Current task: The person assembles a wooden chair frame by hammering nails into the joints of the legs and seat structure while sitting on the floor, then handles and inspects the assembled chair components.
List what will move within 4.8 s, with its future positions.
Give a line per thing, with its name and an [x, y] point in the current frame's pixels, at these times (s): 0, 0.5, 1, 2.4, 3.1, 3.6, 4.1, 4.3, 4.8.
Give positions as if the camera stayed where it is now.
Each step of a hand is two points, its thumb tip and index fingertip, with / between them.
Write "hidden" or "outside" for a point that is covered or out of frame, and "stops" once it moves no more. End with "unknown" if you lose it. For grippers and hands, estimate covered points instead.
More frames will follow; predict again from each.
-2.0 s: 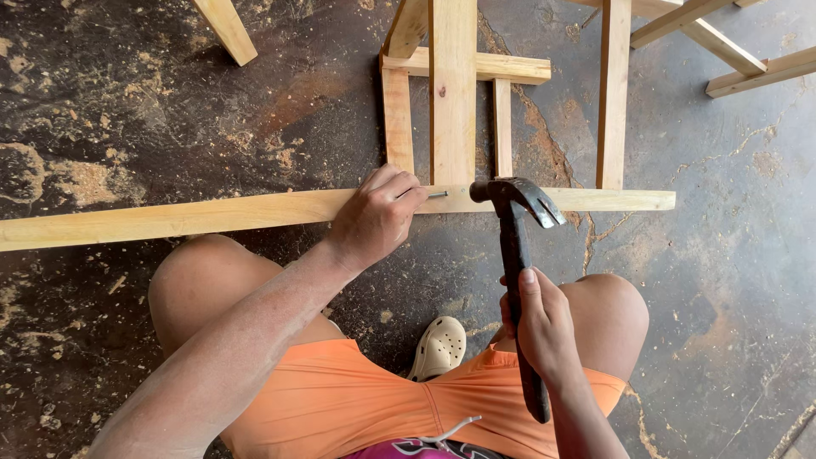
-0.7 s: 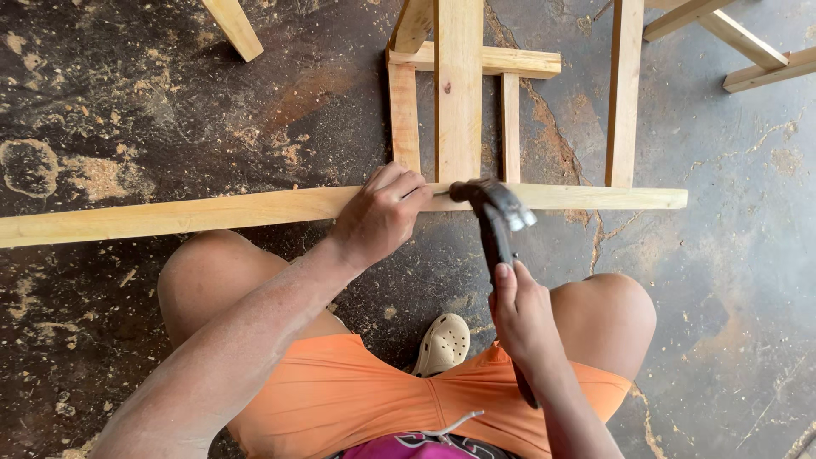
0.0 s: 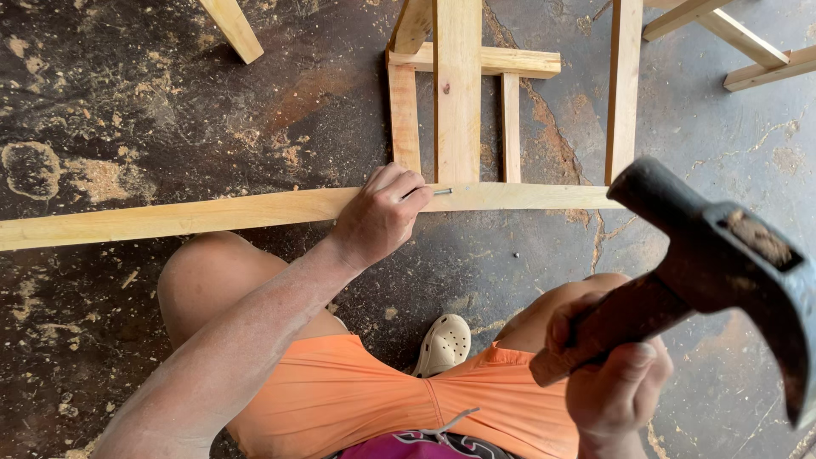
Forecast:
black claw hammer: [666, 291] [525, 262] [516, 244] [558, 245] [661, 267] [543, 244] [534, 81] [538, 34] outside
large steel nail: [439, 193] [443, 186] [449, 186] [455, 183] [454, 178] [448, 150] outside outside outside
left hand: [422, 197]/[428, 194] [431, 191]/[431, 188] [429, 190]/[438, 187] [431, 190]/[440, 186] [434, 184]/[442, 181] [432, 154]/[439, 141] [391, 1]/outside outside outside
right hand: [651, 358]/[580, 316] [536, 276]/[516, 303] [530, 261]/[509, 291] [527, 251]/[512, 270] [610, 297]/[567, 287] [556, 258]/[522, 281] [550, 87]/[514, 138] [554, 39]/[520, 95] outside/[519, 32]

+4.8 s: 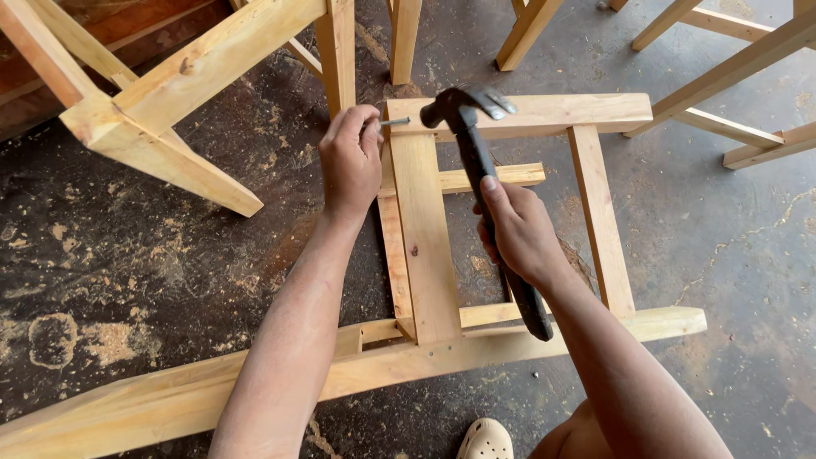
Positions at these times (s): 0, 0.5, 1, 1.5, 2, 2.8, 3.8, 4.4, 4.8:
black claw hammer: [481, 168] [472, 155] [460, 155] [488, 140] [484, 143] [492, 153] [519, 159] [478, 151] [571, 97]
large steel nail: [395, 122] [397, 125] [397, 125] [399, 123] [399, 115] [402, 114] [404, 116] [411, 118] [412, 120]
left hand: [372, 117]/[377, 115] [382, 128]/[384, 125] [382, 129]/[386, 124] [379, 124]/[386, 123] [377, 120]/[387, 117] [380, 118]/[390, 116] [386, 122]/[391, 119] [392, 125]/[400, 119] [396, 124]/[402, 119]
right hand: [491, 176]/[482, 217] [480, 165]/[478, 206] [465, 166]/[470, 206] [498, 155]/[482, 189] [492, 152]/[487, 196] [501, 163]/[497, 207] [528, 166]/[511, 209] [486, 155]/[480, 202] [561, 145]/[525, 180]

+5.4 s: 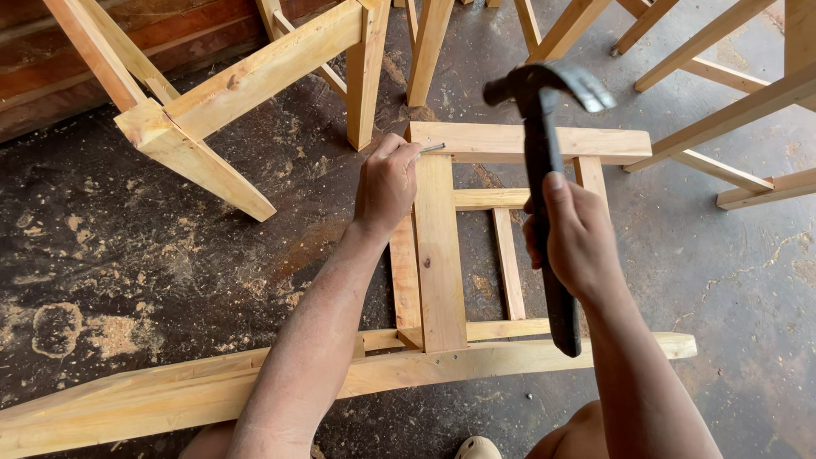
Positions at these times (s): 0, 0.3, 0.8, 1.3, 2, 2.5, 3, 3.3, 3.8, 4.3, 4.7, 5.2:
black claw hammer: [543, 159] [618, 140] [521, 165] [507, 176] [489, 181] [570, 150] [512, 219] [537, 153] [514, 158] [513, 161] [560, 121] [537, 284]
left hand: [415, 151]/[420, 147] [417, 151]/[423, 146] [416, 148]/[421, 146] [416, 155]/[424, 148] [413, 155]/[421, 153] [414, 152]/[419, 149] [401, 143]/[408, 139] stops
right hand: [558, 172]/[532, 215] [623, 192]/[565, 202] [528, 175]/[513, 218] [511, 182]/[513, 227] [490, 187]/[498, 232] [581, 184]/[546, 218] [523, 226]/[510, 266] [543, 171]/[522, 215] [524, 167]/[506, 207] [524, 166]/[509, 209] [571, 160]/[528, 188] [539, 291]/[538, 323]

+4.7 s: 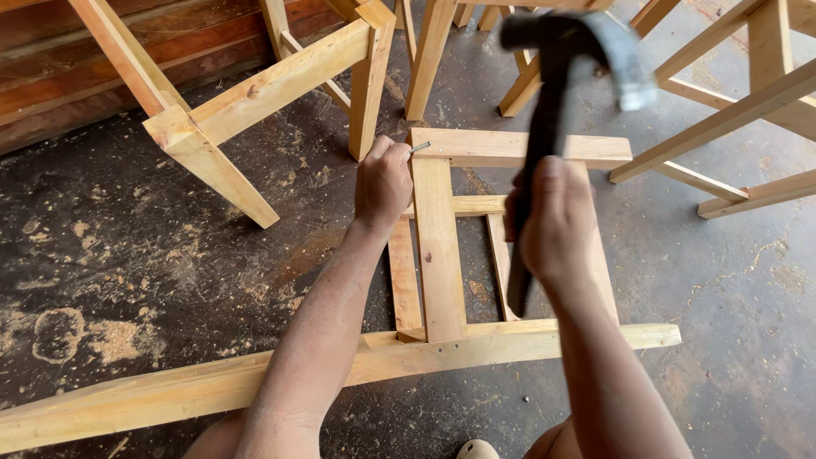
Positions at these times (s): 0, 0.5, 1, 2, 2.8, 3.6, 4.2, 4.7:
black claw hammer: [547, 128] [532, 280] outside [654, 402] [739, 401] [787, 414] [788, 423] [718, 404]
large steel nail: [420, 147] [422, 148] [540, 297] [576, 344] [585, 335] stops
left hand: [401, 151]/[407, 152] [401, 151]/[407, 153] [522, 291]/[514, 296] [568, 344]/[567, 340] [570, 333]/[570, 331] [566, 334]/[568, 329] stops
right hand: [558, 162]/[520, 190] [533, 286]/[534, 317] outside [665, 415]/[664, 426] [750, 429]/[724, 443] [796, 444]/[759, 448] [795, 447]/[767, 458] [724, 424]/[712, 444]

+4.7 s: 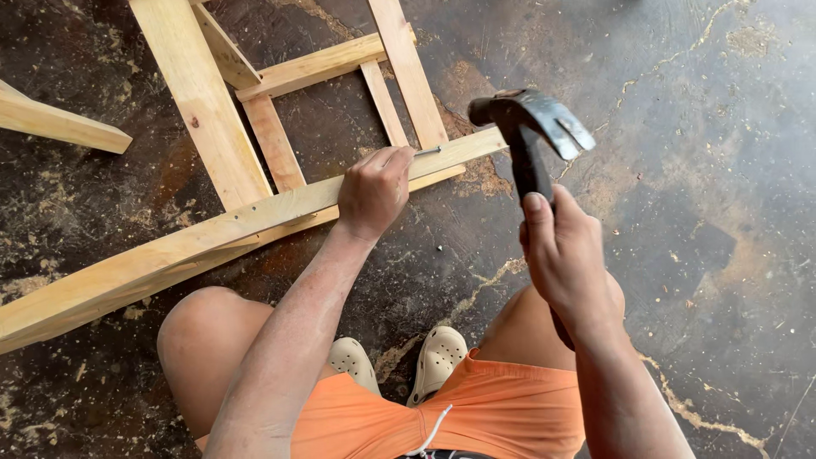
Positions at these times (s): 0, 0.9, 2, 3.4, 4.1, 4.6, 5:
black claw hammer: [532, 179] [481, 43] outside outside outside outside outside
large steel nail: [427, 150] outside outside outside outside outside outside
left hand: [407, 156]/[412, 149] outside outside outside outside outside outside
right hand: [531, 198]/[531, 224] [488, 51]/[479, 94] outside outside outside outside outside

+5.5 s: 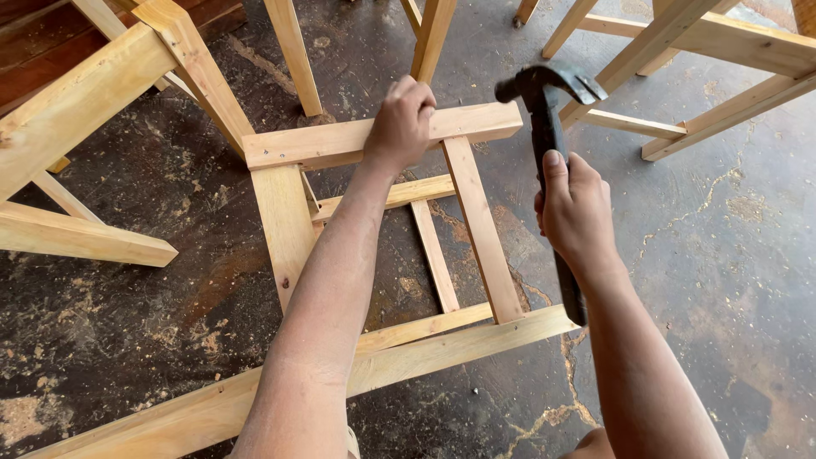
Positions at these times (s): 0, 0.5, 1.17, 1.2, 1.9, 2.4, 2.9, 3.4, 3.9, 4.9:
black claw hammer: [548, 143] [568, 208] [524, 255] [521, 252] [529, 272] [522, 359] [587, 348] [551, 414] outside outside
large steel nail: [401, 134] [343, 139] hidden hidden hidden hidden [219, 452] outside [309, 448] [321, 438]
wooden chair frame with slatted back: [291, 261] [291, 261] [313, 338] [313, 340] [307, 345] [293, 328] [278, 371] stops
left hand: [432, 108]/[434, 118] [325, 156]/[335, 127] [251, 199]/[276, 202] [252, 193]/[279, 196] [255, 313]/[277, 275] [323, 440]/[337, 403] [214, 455]/outside outside outside [304, 449]/[309, 449]
right hand: [549, 151]/[545, 188] [552, 230]/[565, 250] [507, 262]/[509, 275] [504, 260]/[508, 274] [525, 260]/[516, 267] [522, 321]/[518, 317] [592, 322]/[587, 324] [513, 430]/[501, 428] outside outside

